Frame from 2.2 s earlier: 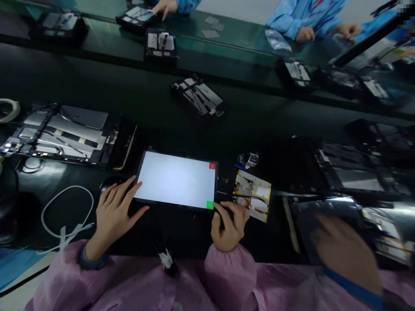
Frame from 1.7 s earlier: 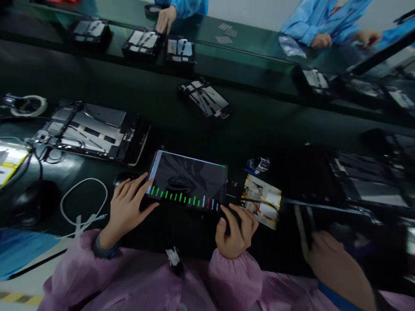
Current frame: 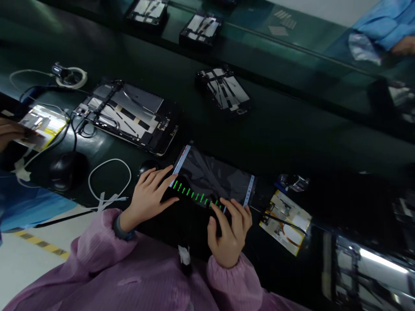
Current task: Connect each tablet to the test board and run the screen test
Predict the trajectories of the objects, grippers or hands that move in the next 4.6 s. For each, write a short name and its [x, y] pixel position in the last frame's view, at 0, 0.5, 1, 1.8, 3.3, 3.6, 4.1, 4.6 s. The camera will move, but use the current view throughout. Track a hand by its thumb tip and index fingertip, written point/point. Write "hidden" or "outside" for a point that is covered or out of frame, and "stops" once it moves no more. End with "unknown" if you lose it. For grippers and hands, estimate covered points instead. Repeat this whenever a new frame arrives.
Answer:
left hand: [176, 195]/[177, 175] [176, 195]/[178, 176] [174, 218]/[185, 206] [211, 262]/[223, 255] [254, 182]/[255, 177] [252, 181]/[255, 178] [249, 179]/[255, 176] [202, 173]/[208, 161]
right hand: [212, 215]/[210, 205] [219, 221]/[217, 210] [227, 245]/[226, 228] [262, 280]/[264, 262] [265, 214]/[258, 208] [266, 213]/[258, 207] [262, 211]/[255, 203] [270, 225]/[270, 216]

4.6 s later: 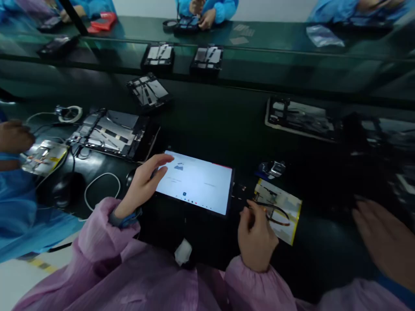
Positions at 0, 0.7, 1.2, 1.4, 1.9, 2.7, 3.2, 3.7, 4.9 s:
left hand: [167, 167]/[173, 157] [161, 185]/[161, 169] [159, 185]/[161, 171] [156, 184]/[160, 171] [154, 184]/[157, 171] [214, 218]/[238, 179] [214, 217]/[237, 179] unknown
right hand: [246, 209]/[247, 201] [207, 220]/[204, 206] [211, 219]/[208, 206] [211, 218]/[209, 205] [221, 213]/[221, 204] [237, 194]/[232, 189] [240, 198]/[233, 189] [242, 198]/[237, 191] [248, 240]/[266, 231]

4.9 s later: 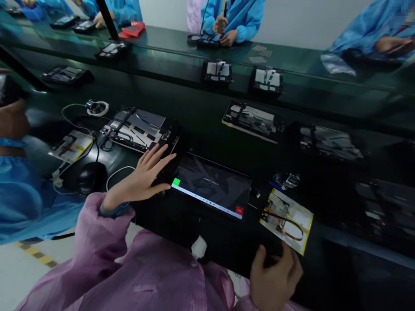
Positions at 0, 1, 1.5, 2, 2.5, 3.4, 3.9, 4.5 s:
white charging cable: [119, 169] [118, 228] [152, 220] [168, 244] [166, 240] [189, 224] [196, 224] [197, 224]
left hand: [169, 183]/[174, 154] [150, 281]/[153, 282] [210, 245]/[225, 218] [210, 225]/[223, 207] [206, 228]/[216, 205] [181, 172]/[183, 155] [178, 171]/[186, 156] [172, 170]/[185, 156]
right hand: [264, 245]/[282, 239] [193, 289]/[196, 253] [257, 273]/[250, 263] [226, 265]/[221, 263] [225, 254]/[221, 250] [242, 220]/[242, 220] [238, 222]/[240, 220] [239, 214]/[239, 217]

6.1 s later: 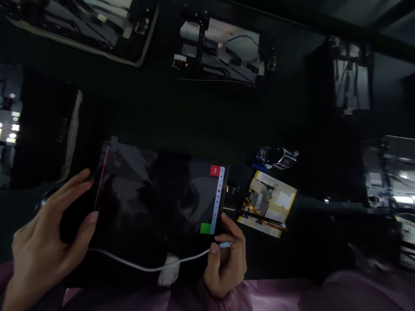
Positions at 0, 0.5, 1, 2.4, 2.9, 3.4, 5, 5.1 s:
black tablet with lit screen: [160, 194] [160, 196] [160, 196] [160, 196] [160, 196] [160, 196] [158, 202] [159, 203]
white charging cable: [146, 269] [143, 270] [77, 295] [139, 286] [156, 229] outside [149, 226] [149, 227]
left hand: [97, 211]/[89, 179] [94, 210]/[78, 181] [185, 292]/[189, 281] [166, 242]/[186, 228] [161, 253]/[183, 237] outside [104, 211]/[97, 183] [106, 213]/[98, 186]
right hand: [215, 242]/[215, 240] [227, 249]/[229, 235] [231, 305]/[214, 262] [216, 270]/[214, 273] [361, 243]/[345, 239] outside [366, 229]/[345, 243] [366, 229]/[345, 243]

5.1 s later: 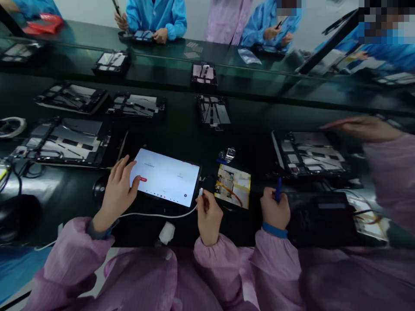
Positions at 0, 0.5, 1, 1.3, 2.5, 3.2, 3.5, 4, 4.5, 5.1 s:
white charging cable: [156, 215] [154, 213] [155, 212] [151, 211] [153, 213] hidden hidden [147, 214] [115, 211] [115, 211]
left hand: [139, 176]/[138, 161] [141, 176]/[137, 159] [139, 171]/[137, 157] [157, 184]/[151, 159] [146, 178]/[142, 156] [139, 175]/[134, 155] [136, 175]/[131, 156] [128, 184]/[125, 167] [133, 206]/[134, 204] [138, 212]/[142, 210]
right hand: [281, 184]/[277, 196] [285, 191]/[281, 200] [284, 189]/[272, 190] [282, 190]/[269, 188] [204, 194]/[204, 190] unknown

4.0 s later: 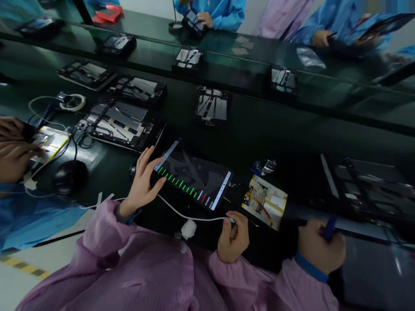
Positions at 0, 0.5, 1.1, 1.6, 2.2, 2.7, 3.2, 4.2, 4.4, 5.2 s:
white charging cable: [174, 209] [147, 198] stops
left hand: [165, 177]/[164, 160] [164, 198]/[164, 197] [167, 206]/[171, 204] [233, 227]/[238, 224] [238, 227]/[242, 226] [241, 222]/[239, 222] [232, 213]/[238, 213] [233, 214]/[238, 215] [232, 213]/[237, 216] [188, 184]/[189, 171]
right hand: [226, 218]/[226, 215] [225, 223]/[228, 217] [373, 262]/[305, 220] [275, 230]/[267, 225] [255, 237]/[250, 240] [250, 226]/[245, 225] [240, 217]/[235, 217] [236, 220]/[231, 215] [237, 220]/[231, 216] [337, 239]/[323, 210]

